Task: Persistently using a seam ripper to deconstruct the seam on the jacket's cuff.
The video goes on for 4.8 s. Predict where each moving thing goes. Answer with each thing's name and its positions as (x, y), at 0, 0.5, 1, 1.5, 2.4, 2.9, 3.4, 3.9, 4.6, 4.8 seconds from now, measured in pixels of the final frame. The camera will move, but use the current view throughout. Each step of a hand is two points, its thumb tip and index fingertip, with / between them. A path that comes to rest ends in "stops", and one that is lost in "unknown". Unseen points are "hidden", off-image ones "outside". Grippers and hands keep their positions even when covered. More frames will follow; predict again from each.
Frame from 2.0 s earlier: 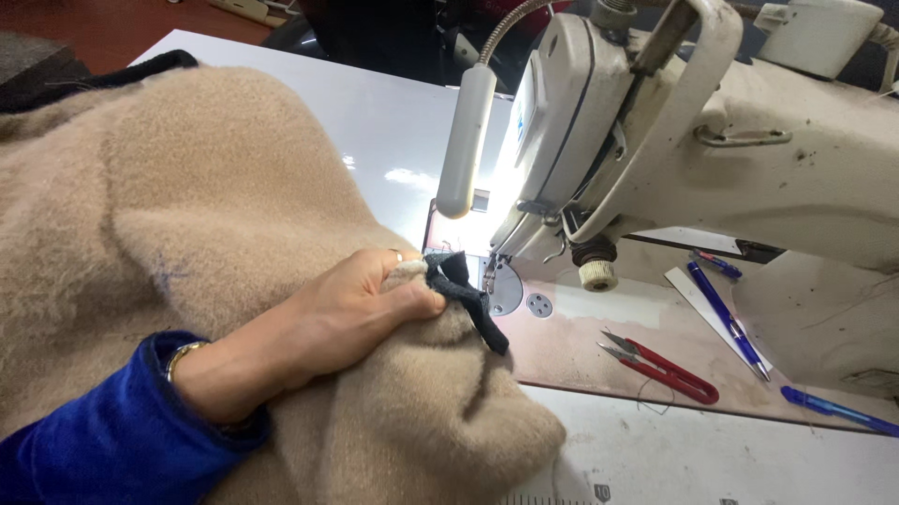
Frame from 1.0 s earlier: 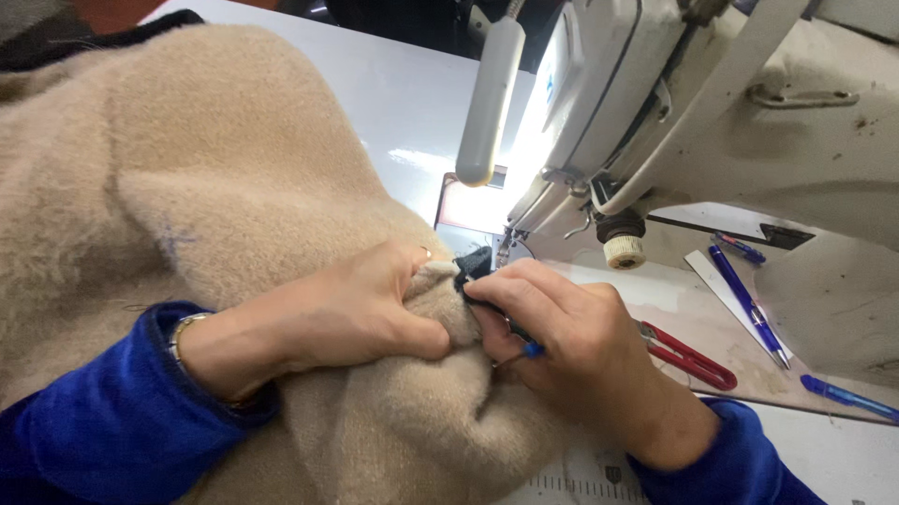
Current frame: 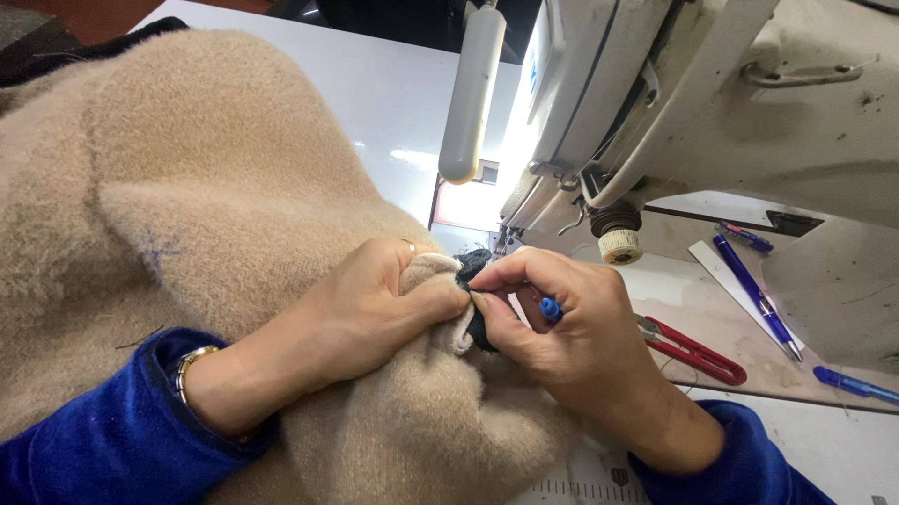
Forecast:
blue-handled seam ripper: (545, 307) (540, 322) (534, 338) (534, 331) (540, 334) (541, 337) (547, 341) (528, 330) (504, 316) (505, 311)
left hand: (460, 297)/(414, 315) (451, 275)/(420, 298) (445, 276)/(426, 297) (443, 278)/(423, 303) (448, 276)/(421, 301) (448, 270)/(427, 296) (454, 273)/(432, 302) (460, 278)/(438, 305) (472, 301)/(464, 332) (479, 300)/(464, 328)
right hand: (479, 297)/(480, 296) (509, 323)/(460, 269) (487, 314)/(458, 275) (490, 306)/(461, 268) (495, 302)/(465, 268) (493, 303)/(470, 262) (497, 298)/(471, 268) (501, 297)/(475, 269) (504, 282)/(500, 299) (503, 286)/(496, 292)

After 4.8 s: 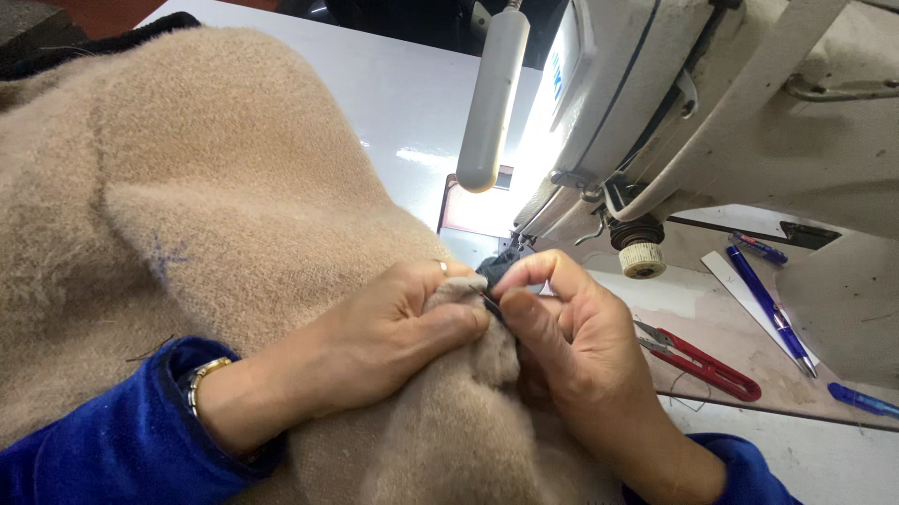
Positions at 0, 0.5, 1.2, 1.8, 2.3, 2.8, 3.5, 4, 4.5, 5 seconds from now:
blue-handled seam ripper: (514, 323) (539, 326) (544, 316) (534, 325) (540, 322) (548, 350) (555, 349) (555, 348) (559, 352) (563, 353)
left hand: (489, 312)/(473, 341) (500, 352)/(488, 349) (461, 330)/(442, 339) (431, 334)/(446, 340) (481, 325)/(444, 348) (467, 298)/(460, 322) (449, 290)/(432, 310) (452, 289)/(435, 315) (452, 294)/(431, 322) (452, 293)/(426, 317)
right hand: (513, 298)/(505, 302) (503, 326)/(501, 300) (499, 314)/(503, 315) (491, 322)/(498, 320) (494, 318)/(499, 320) (498, 329)/(468, 285) (504, 329)/(472, 284) (502, 326)/(472, 286) (504, 327)/(476, 288) (508, 330)/(474, 291)

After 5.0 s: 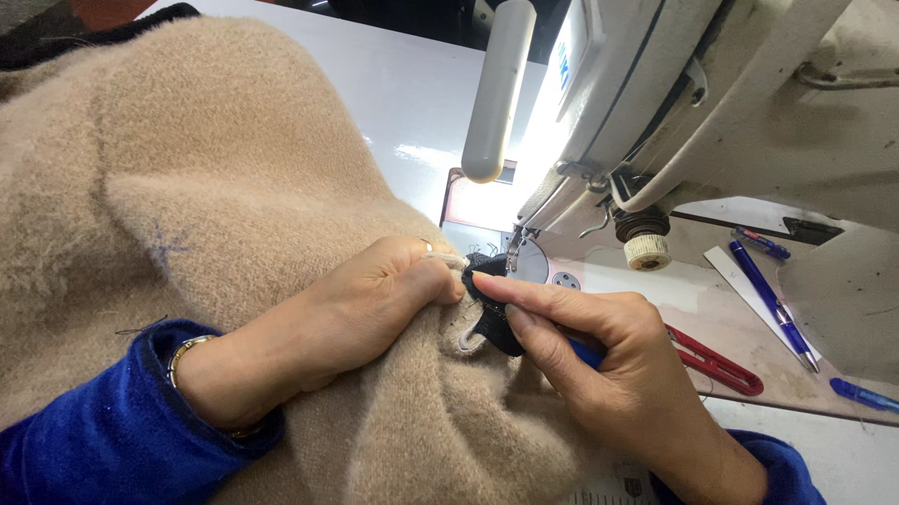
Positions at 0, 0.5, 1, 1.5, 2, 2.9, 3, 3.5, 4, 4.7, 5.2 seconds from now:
blue-handled seam ripper: (570, 345) (570, 347) (570, 347) (570, 347) (562, 349) (562, 356) (563, 356) (554, 343) (547, 330) (550, 320) (553, 320)
left hand: (458, 285)/(432, 308) (468, 307)/(457, 325) (467, 307)/(463, 325) (469, 303)/(448, 321) (474, 299)/(459, 322) (473, 301)/(483, 323) (475, 303)/(480, 319) (491, 322)/(471, 343) (476, 318)/(456, 334) (447, 347)/(460, 346) (498, 315)/(458, 342)
right hand: (515, 322)/(480, 284) (512, 325)/(478, 284) (511, 326)/(480, 282) (510, 327)/(482, 281) (507, 318)/(481, 275) (508, 316)/(479, 287) (510, 315)/(484, 289) (510, 301)/(498, 312) (496, 328)/(500, 304) (504, 317)/(509, 318) (506, 315)/(512, 310)

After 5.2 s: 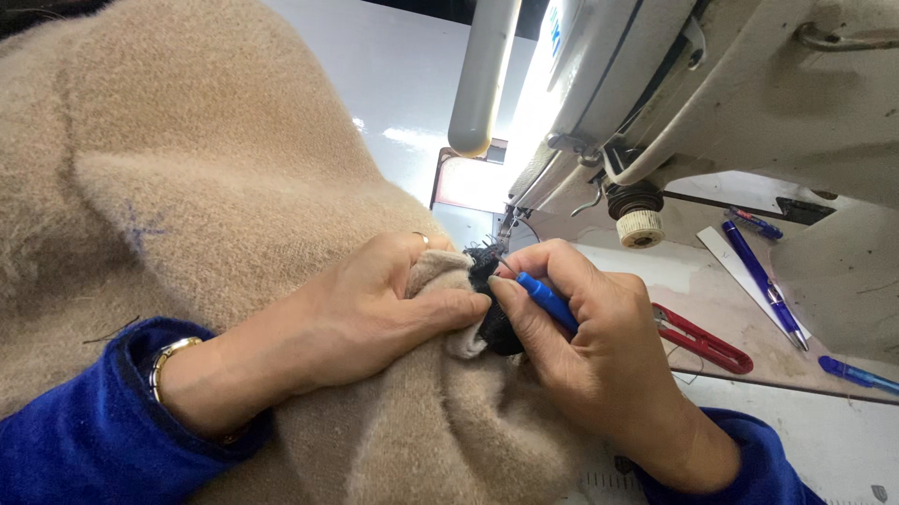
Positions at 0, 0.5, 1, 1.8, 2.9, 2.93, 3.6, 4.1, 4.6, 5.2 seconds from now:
blue-handled seam ripper: (544, 297) (563, 316) (547, 327) (549, 324) (556, 326) stops
left hand: (488, 293)/(448, 320) (465, 256)/(430, 290) (457, 249)/(434, 288) (451, 266)/(448, 287) (453, 274)/(431, 293) (454, 274)/(435, 293) (454, 274)/(429, 289) (461, 270)/(438, 292) (456, 273)/(435, 290) (460, 280)/(451, 300)
right hand: (496, 293)/(503, 288) (513, 295)/(507, 252) (494, 299)/(471, 246) (498, 299)/(472, 247) (500, 299)/(472, 250) (500, 300)/(472, 250) (503, 299)/(472, 249) (500, 294)/(473, 251) (499, 295)/(471, 254) (500, 300)/(475, 262)

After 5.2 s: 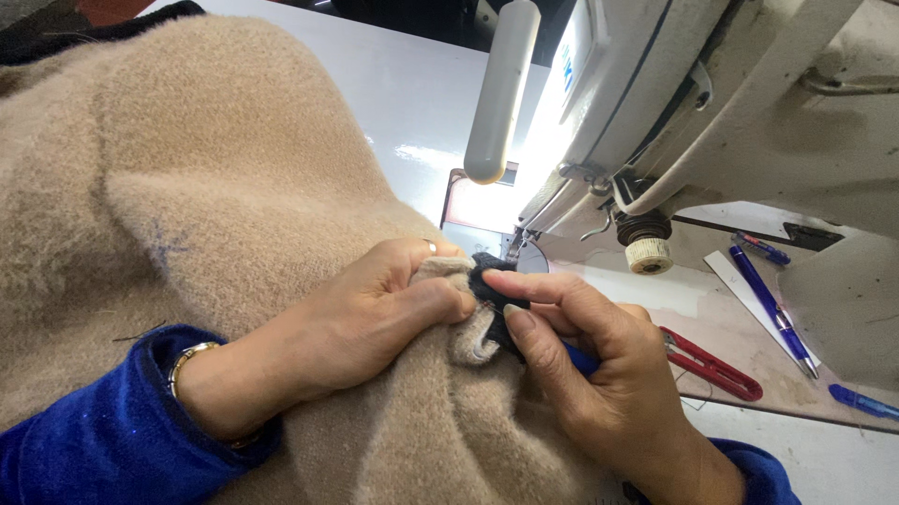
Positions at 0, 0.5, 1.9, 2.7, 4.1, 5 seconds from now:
blue-handled seam ripper: (569, 352) (568, 337) (551, 317) (553, 358) (565, 350) hidden
left hand: (474, 303)/(465, 322) (486, 310)/(468, 335) (470, 334)/(456, 337) (465, 273)/(427, 306) (465, 291)/(453, 316) (486, 319)/(480, 340)
right hand: (513, 323)/(488, 285) (514, 303)/(493, 295) (502, 309)/(509, 321) (498, 330)/(478, 281) (510, 316)/(487, 276) (518, 305)/(509, 315)

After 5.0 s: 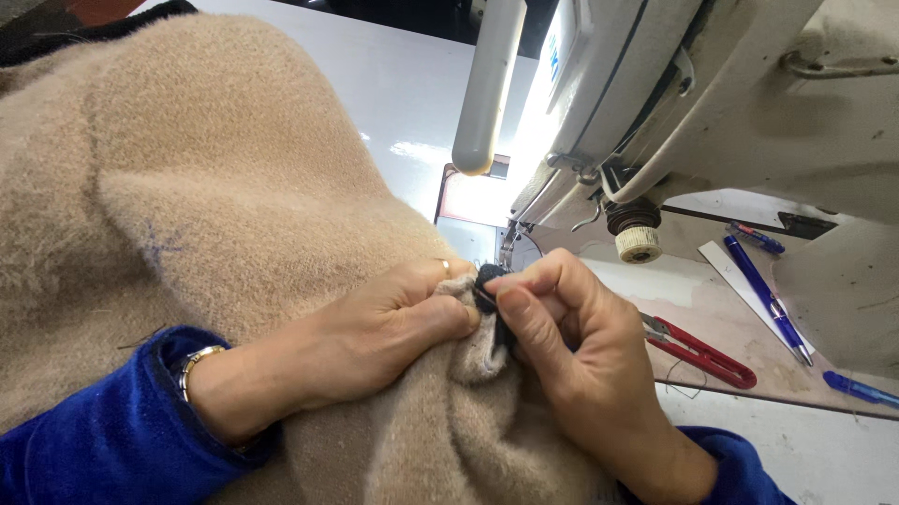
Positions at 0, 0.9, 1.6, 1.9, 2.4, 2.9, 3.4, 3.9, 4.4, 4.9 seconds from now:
blue-handled seam ripper: hidden (544, 314) (543, 317) (541, 319) (550, 314) (555, 355) (557, 340) (555, 338) (562, 338) (567, 345)
left hand: (475, 311)/(470, 332) (425, 316)/(441, 322) (482, 299)/(457, 317) (460, 320)/(439, 334) (468, 291)/(446, 322) (462, 284)/(413, 300) (463, 315)/(458, 314) (463, 320)/(456, 321) (469, 312)/(442, 322) (462, 297)/(431, 320)
right hand: (507, 296)/(498, 307) (503, 313)/(510, 296) (498, 316)/(509, 304) (500, 318)/(508, 315) (498, 310)/(507, 276) (498, 321)/(475, 275) (502, 317)/(480, 269) (502, 317)/(478, 273) (507, 312)/(483, 275) (511, 310)/(488, 281)

